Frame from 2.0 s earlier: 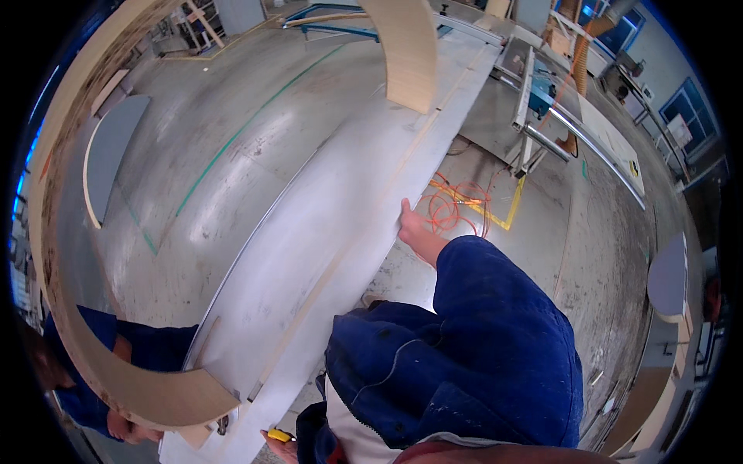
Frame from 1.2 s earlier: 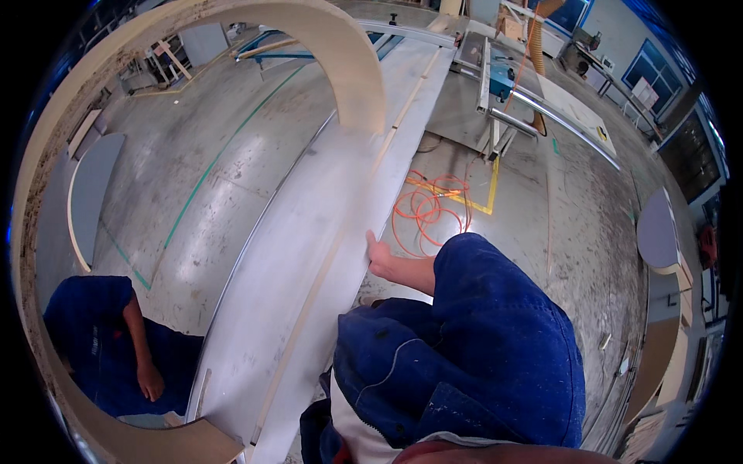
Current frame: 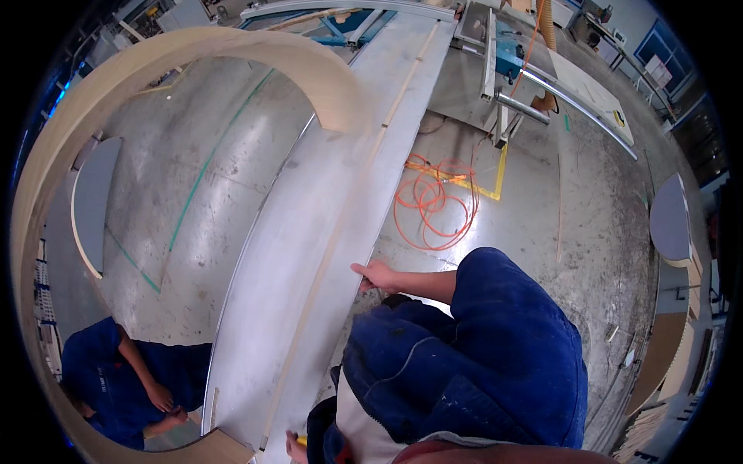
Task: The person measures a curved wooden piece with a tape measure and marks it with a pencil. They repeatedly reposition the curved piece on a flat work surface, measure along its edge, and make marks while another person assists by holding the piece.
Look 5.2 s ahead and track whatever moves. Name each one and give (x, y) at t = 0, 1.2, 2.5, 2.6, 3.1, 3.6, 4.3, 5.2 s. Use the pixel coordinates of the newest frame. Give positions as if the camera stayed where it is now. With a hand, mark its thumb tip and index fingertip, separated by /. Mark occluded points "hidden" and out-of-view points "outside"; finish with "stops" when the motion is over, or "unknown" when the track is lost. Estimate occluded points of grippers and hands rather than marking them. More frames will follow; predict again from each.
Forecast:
curved plywood arch: (75, 99) outside (176, 366) (171, 337) (199, 171) (279, 36) outside (274, 32)
yellow tape measure: (301, 440) (297, 359) stops
left hand: (285, 425)/(295, 431) outside (160, 416)/(159, 425) (154, 389)/(156, 399) (206, 216)/(200, 239) (301, 126)/(287, 143) (332, 130)/(322, 149) (355, 106)/(350, 121)
right hand: (353, 267)/(352, 277) (250, 24)/outside outside outside outside outside outside unknown

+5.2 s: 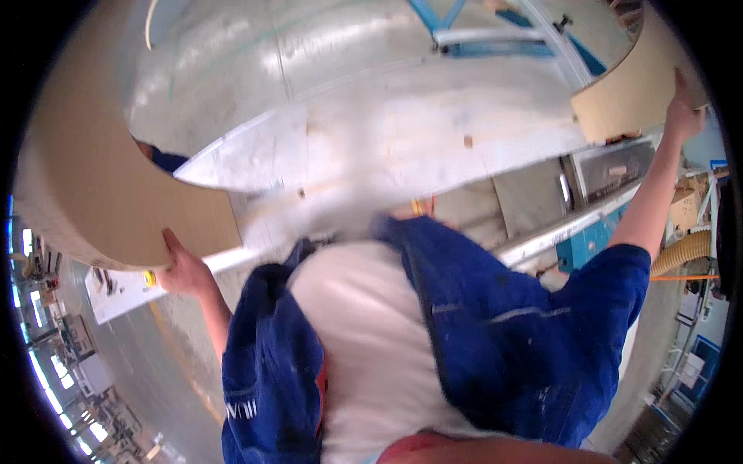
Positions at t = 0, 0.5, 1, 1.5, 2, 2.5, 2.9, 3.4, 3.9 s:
curved plywood arch: (81, 162) (193, 48) (162, 127) (201, 164) (235, 168) (204, 189) (168, 131) stops
small flat metal strip: hidden hidden (112, 291) (112, 291) (133, 280) (117, 276) (169, 307) (249, 303) (367, 225)
left hand: (163, 228)/(159, 233) (191, 234)/(156, 222) (177, 306)/(168, 290) (149, 294)/(147, 288) (129, 282)/(126, 278) (115, 268)/(115, 270) (172, 287)/(172, 286) (236, 268)/(227, 248) (268, 256)/(271, 248)

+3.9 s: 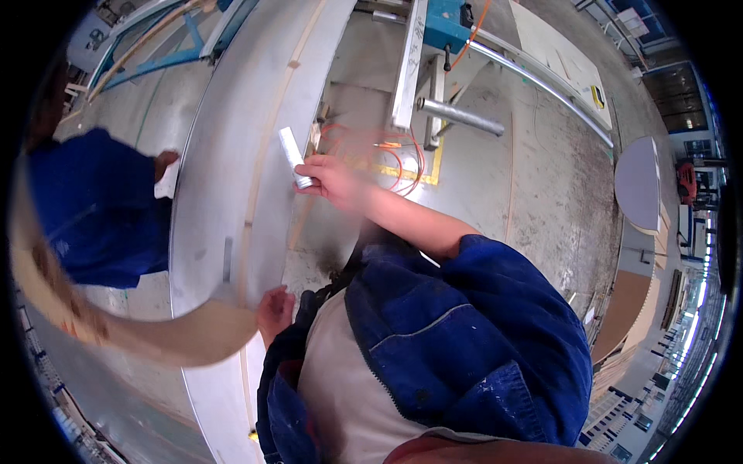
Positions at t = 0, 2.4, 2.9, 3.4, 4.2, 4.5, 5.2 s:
curved plywood arch: (52, 284) hidden hidden outside outside (272, 7) (132, 366)
small flat metal strip: (294, 157) hidden outside hidden hidden hidden outside
left hand: (290, 296)/(285, 289) outside outside outside outside (309, 42)/(299, 34) (317, 242)/(312, 242)

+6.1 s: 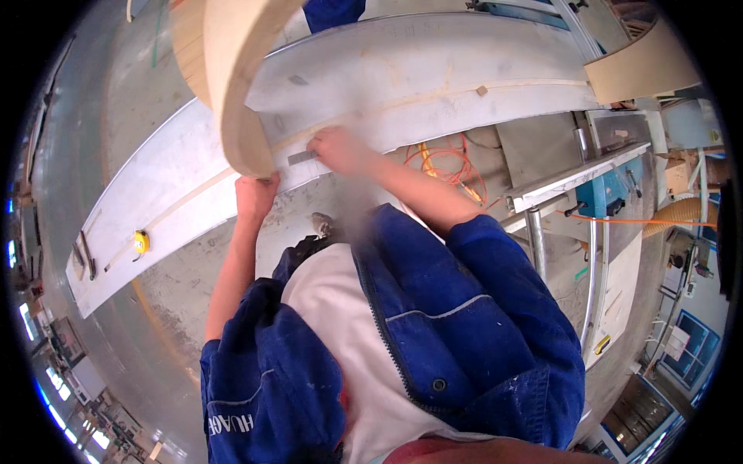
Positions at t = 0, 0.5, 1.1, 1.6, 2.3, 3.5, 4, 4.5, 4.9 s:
curved plywood arch: (232, 46) (165, 54) (293, 21) outside (342, 64) outside outside (253, 74) (246, 90)
small flat metal strip: (302, 157) (282, 164) hidden hidden (303, 161) (303, 161) (303, 161) (282, 178) (276, 179)
left hand: (276, 174)/(267, 169) (269, 176)/(263, 171) (276, 180)/(270, 180) (272, 184)/(259, 167) (251, 118)/(250, 111) (246, 116)/(245, 110) (265, 183)/(258, 164) (276, 185)/(271, 175) (276, 177)/(269, 164)
right hand: (318, 156)/(315, 152) (300, 158)/(297, 160) (295, 159)/(289, 157) (307, 162)/(301, 154) (297, 181)/(300, 166) (250, 167)/(261, 159) (238, 167)/(249, 158) (253, 163)/(266, 152) (271, 155)/(282, 146)

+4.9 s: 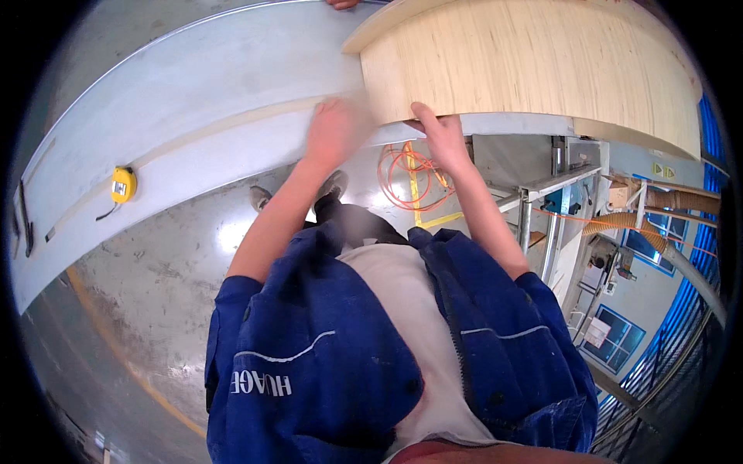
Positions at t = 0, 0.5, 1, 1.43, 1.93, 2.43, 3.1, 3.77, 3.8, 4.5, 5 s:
curved plywood arch: (522, 64) (525, 88) (516, 88) (484, 80) (452, 64) (451, 65) (474, 77) outside outside hidden hidden
yellow tape measure: (123, 184) (123, 184) (123, 184) (123, 184) (123, 184) (123, 184) (123, 184) (124, 185) (124, 185) (125, 185) (203, 215)
small flat metal strip: (364, 124) (389, 117) stops
left hand: (363, 125)/(360, 109) (343, 54)/(341, 44) (349, 52)/(339, 46) (341, 51)/(346, 48) (346, 46)/(338, 47) (342, 47)/(337, 48) (355, 42)/(343, 39) (333, 45)/(326, 31) (328, 46)/(321, 29) (146, 182)/(115, 175) (210, 231)/(204, 195)
right hand: (416, 103)/(410, 98) (377, 116)/(386, 105) (373, 119)/(378, 110) (380, 120)/(392, 113) (380, 117)/(391, 104) (379, 122)/(393, 106) (377, 120)/(386, 107) (360, 116)/(366, 107) (360, 118)/(367, 105) (385, 181)/(382, 172) (269, 226)/(265, 202)

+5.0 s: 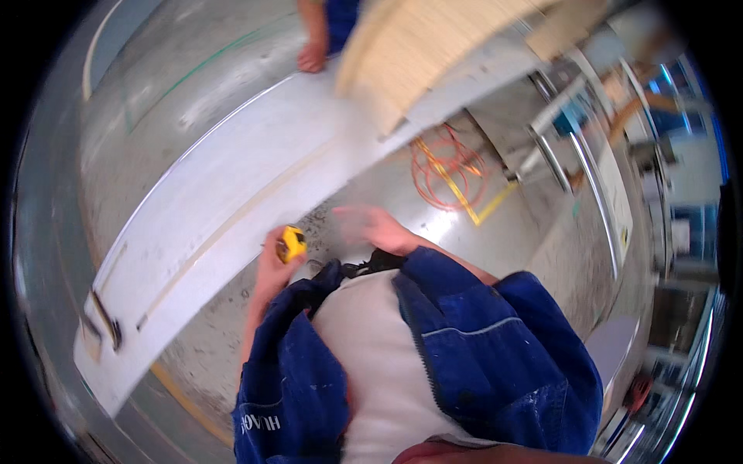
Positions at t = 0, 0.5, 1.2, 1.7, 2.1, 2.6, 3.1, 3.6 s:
yellow tape measure: (291, 244) (391, 232) (406, 196) (416, 174) (442, 141) (457, 129) (453, 131) (447, 126)
left hand: (301, 254)/(287, 231) (393, 244)/(388, 231) (389, 207)/(387, 210) (418, 156)/(415, 160) (439, 126)/(433, 126) (453, 116)/(448, 115) (449, 118)/(444, 118) (443, 112)/(438, 112)
right hand: (347, 226)/(337, 215) (446, 223)/(437, 227) (530, 132)/(526, 133) (492, 104)/(487, 105) (503, 87)/(497, 85) (502, 81)/(496, 79) (497, 80)/(490, 80) (531, 12)/(527, 6)

